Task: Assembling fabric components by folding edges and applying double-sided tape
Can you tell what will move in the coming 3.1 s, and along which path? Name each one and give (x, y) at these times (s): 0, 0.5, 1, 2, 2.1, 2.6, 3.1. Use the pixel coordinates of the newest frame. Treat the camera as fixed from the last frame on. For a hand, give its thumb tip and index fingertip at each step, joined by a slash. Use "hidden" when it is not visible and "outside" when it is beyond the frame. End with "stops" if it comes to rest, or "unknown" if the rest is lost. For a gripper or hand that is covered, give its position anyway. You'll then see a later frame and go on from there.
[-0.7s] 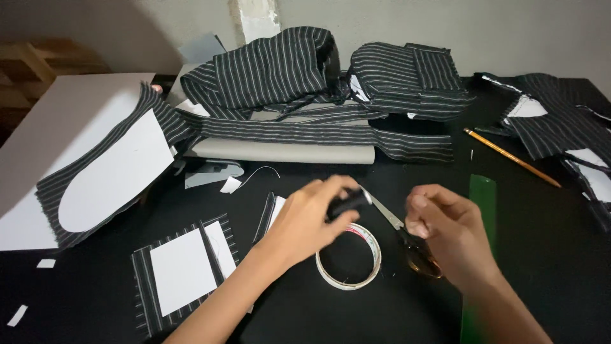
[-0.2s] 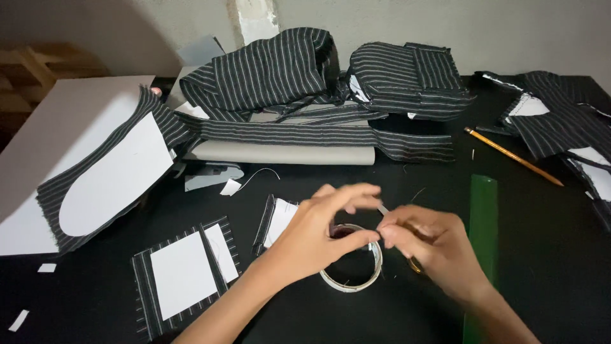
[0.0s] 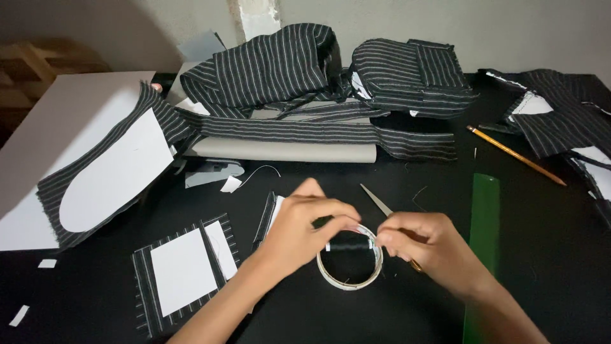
left hand: (357, 224)/(361, 220) (355, 233)/(354, 235) (347, 227)/(346, 225) (368, 246)/(375, 234) (367, 244)/(370, 248) (360, 234)/(358, 231) (376, 251)/(372, 246)
right hand: (378, 236)/(384, 254) (415, 219)/(395, 235) (421, 217)/(416, 202) (368, 266)/(345, 251) (366, 262)/(345, 251) (386, 249)/(372, 235) (368, 265)/(359, 196)

